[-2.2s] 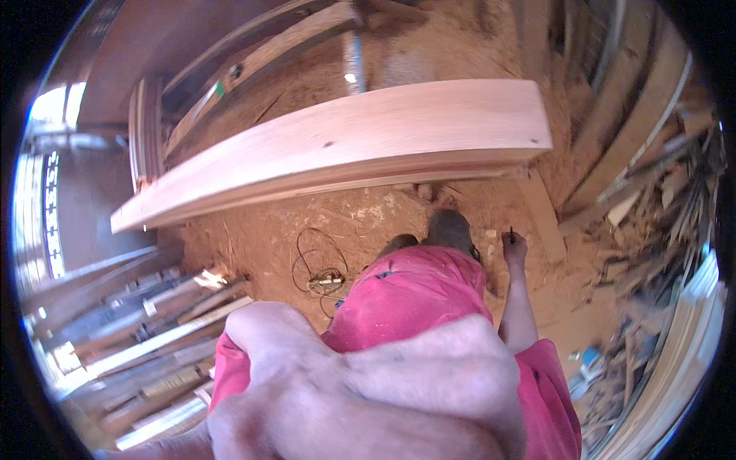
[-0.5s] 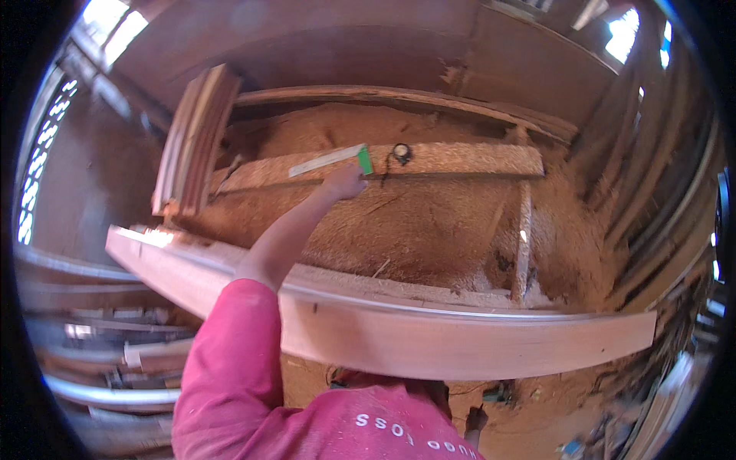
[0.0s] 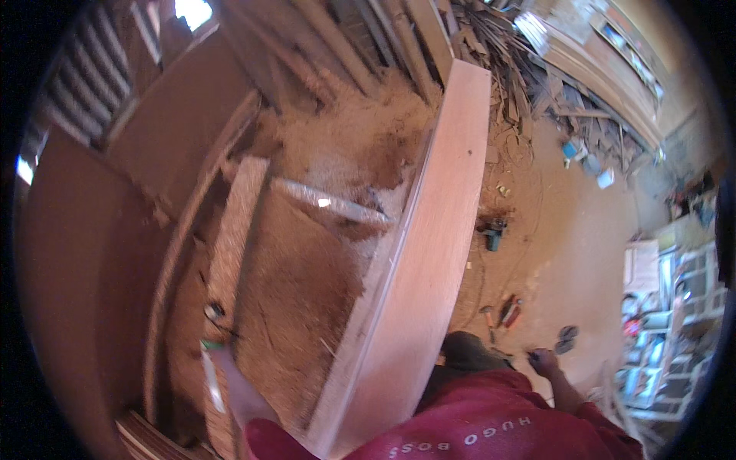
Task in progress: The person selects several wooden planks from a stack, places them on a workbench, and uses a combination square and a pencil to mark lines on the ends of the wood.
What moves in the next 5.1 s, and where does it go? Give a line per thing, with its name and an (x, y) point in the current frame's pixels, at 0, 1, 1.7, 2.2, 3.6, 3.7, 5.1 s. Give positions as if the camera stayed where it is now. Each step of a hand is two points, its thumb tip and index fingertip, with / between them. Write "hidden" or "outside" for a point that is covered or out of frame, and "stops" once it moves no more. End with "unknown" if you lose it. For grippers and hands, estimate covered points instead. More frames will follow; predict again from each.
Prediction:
steel try square with green handle: (210, 370) (391, 98) (479, 80) (477, 81) (477, 84) stops
dark blue pencil: (532, 355) (535, 172) (538, 119) (531, 65) (524, 75) (526, 77) (524, 93)
left hand: (226, 334)/(218, 340) (328, 98)/(310, 89) (447, 80)/(419, 78) (446, 76)/(420, 74) (481, 83)/(472, 75) (483, 85)/(475, 79) (479, 91)/(468, 75)
right hand: (526, 360)/(530, 361) (539, 149)/(520, 149) (525, 116)/(515, 120) (544, 53)/(519, 56) (517, 70)/(511, 77) (520, 73)/(514, 79) (520, 88)/(513, 93)

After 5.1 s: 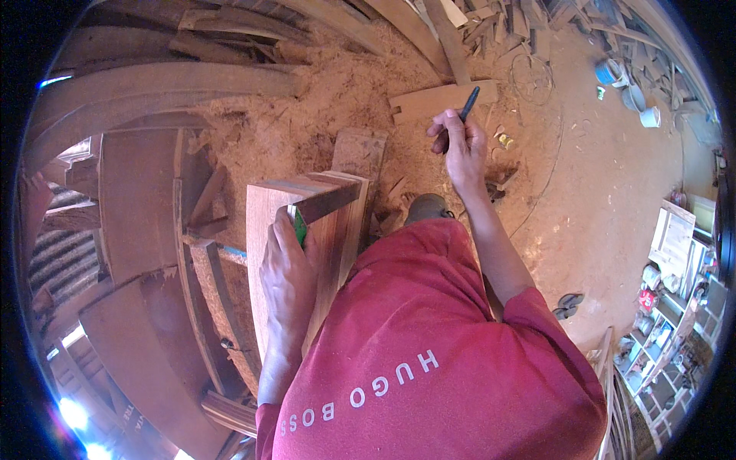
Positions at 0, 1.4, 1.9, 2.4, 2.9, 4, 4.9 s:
steel try square with green handle: (317, 207) (317, 208) (320, 215) (364, 252) (407, 381) (526, 249) (529, 364)
dark blue pencil: (460, 117) (344, 99) hidden hidden hidden hidden hidden
dark block-headed mallet: hidden hidden hidden hidden (490, 322) (490, 322) (491, 378)
left hand: (307, 233)/(282, 209) (316, 232)/(289, 210) (326, 237)/(301, 216) (364, 278)/(339, 259) (390, 382)/(387, 366) (509, 259)/(509, 245) (504, 291)/(501, 281)
right hand: (449, 110)/(435, 121) (340, 113)/(344, 114) (340, 129)/(345, 126) (384, 164)/(380, 155) (380, 257)/(375, 253) (478, 323)/(476, 324) (497, 370)/(491, 370)

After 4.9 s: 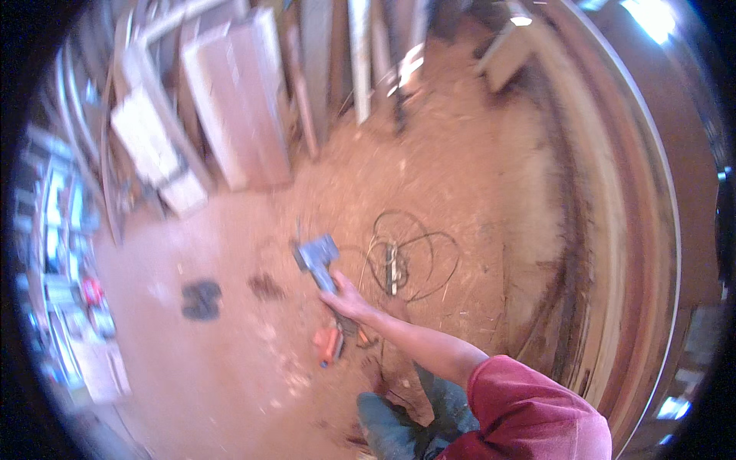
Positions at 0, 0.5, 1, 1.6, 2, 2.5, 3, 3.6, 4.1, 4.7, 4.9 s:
steel try square with green handle: (312, 407) (243, 309) hidden (660, 414) (661, 409) (655, 417) stops
dark blue pencil: hidden hidden (661, 411) (644, 420) stops
dark block-headed mallet: (320, 264) (525, 432) outside outside outside outside outside outside outside outside outside
left hand: (342, 374)/(345, 374) (250, 308)/(242, 278) (657, 417)/(663, 409) (641, 421)/(646, 417) (643, 417)/(648, 410) (641, 424)/(646, 418) stops
right hand: (320, 296)/(326, 280) (516, 430)/(513, 430) outside outside outside outside outside outside outside outside outside

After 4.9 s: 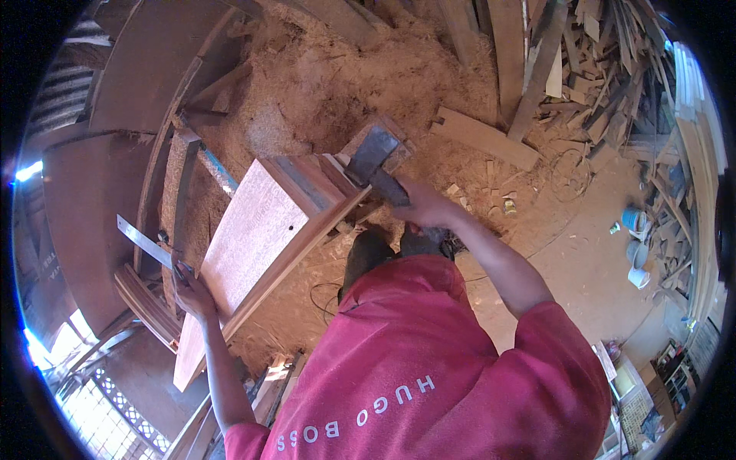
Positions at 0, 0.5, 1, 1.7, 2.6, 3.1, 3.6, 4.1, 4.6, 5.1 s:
steel try square with green handle: (149, 246) (149, 247) (148, 248) (152, 247) (154, 248) (154, 247) (153, 248) (153, 259) (151, 381) (343, 357)
dark blue pencil: (181, 274) (182, 273) (183, 274) (186, 268) (190, 261) (189, 260) (189, 263) (197, 252) (190, 341) (222, 381)
dark block-headed mallet: (378, 169) (378, 174) (387, 169) (394, 177) (387, 185) (396, 177) (405, 146) (422, 151) (411, 168) hidden
left hand: (181, 265)/(174, 256) (180, 266)/(172, 254) (183, 265)/(174, 253) (188, 262)/(174, 248) (192, 260)/(176, 245) (192, 259)/(176, 244) (191, 260)/(176, 246) (202, 253)/(178, 242) (186, 335)/(165, 344) (344, 352)/(349, 346)
right hand: (388, 215)/(392, 183) (390, 212)/(391, 183) (395, 212)/(398, 185) (401, 217)/(395, 190) (399, 226)/(393, 196) (409, 217)/(404, 190) (410, 167)/(409, 155) (424, 164)/(441, 138) (396, 200)/(405, 175) (336, 289)/(336, 276)

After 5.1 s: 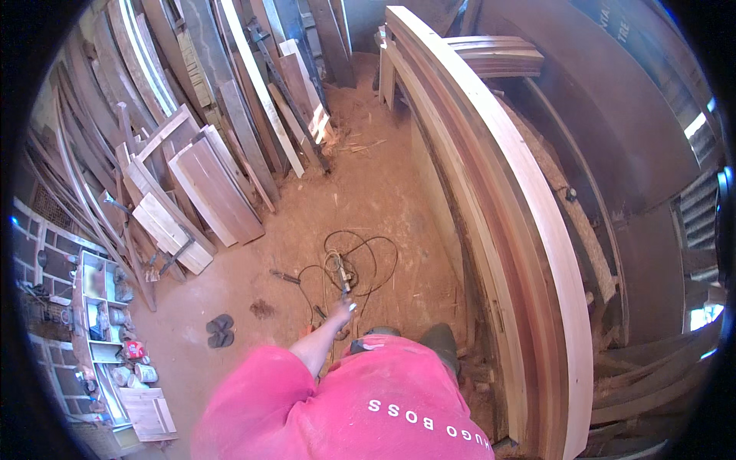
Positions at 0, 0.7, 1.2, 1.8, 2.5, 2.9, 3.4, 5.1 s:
steel try square with green handle: (344, 287) (428, 116) (453, 11) (430, 43) (425, 34) stops
dark blue pencil: (528, 276) (397, 155) (357, 92) (355, 65) (400, 30) (394, 25) (384, 45) (371, 27)
left hand: (354, 299)/(353, 301) (403, 147)/(412, 135) (363, 92)/(367, 95) (361, 62)/(364, 67) (398, 28)/(397, 32) (395, 22)/(398, 26) (389, 42)/(394, 46) (375, 23)/(379, 28)
right hand: (455, 371)/(460, 369) (431, 132)/(417, 140) (462, 29)/(468, 35) (438, 54)/(448, 49) (417, 19)/(419, 32) (414, 21)/(417, 27) (421, 27)/(416, 36) (439, 13)/(444, 17)

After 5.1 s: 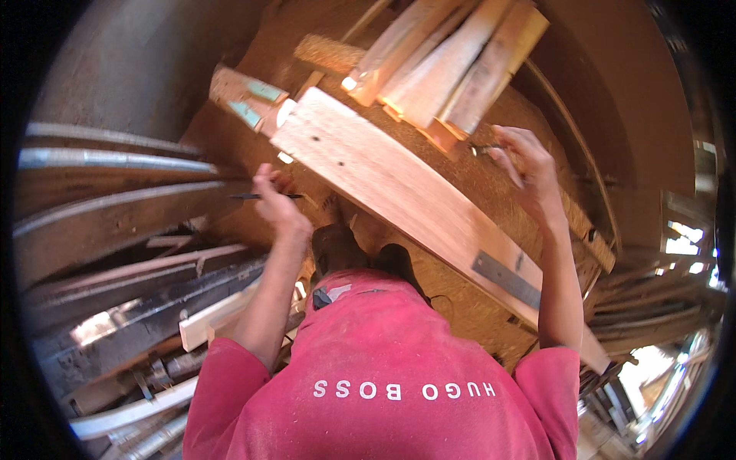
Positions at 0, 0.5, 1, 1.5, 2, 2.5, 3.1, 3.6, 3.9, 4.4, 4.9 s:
steel try square with green handle: (513, 283) (533, 296) (555, 286) (588, 362) (575, 375) (594, 398) (587, 381) (597, 373) stops
dark blue pencil: (265, 197) (498, 292) (550, 286) (577, 367) (554, 397) (553, 417) (576, 384) (566, 384) (526, 379) stops
left hand: (259, 175)/(272, 169) (502, 291)/(512, 275) (546, 297)/(550, 280) (577, 365)/(587, 364) (558, 386)/(562, 389) (592, 399)/(603, 392) (591, 378)/(596, 373) (599, 371)/(604, 369) stops
right hand: (501, 149)/(501, 140) (541, 354)/(551, 350) (501, 393)/(506, 392) (572, 391)/(577, 389) (557, 397)/(558, 396) (552, 414)/(556, 411) (575, 384)/(575, 383) (569, 381)/(567, 380) (532, 379)/(529, 374) stops

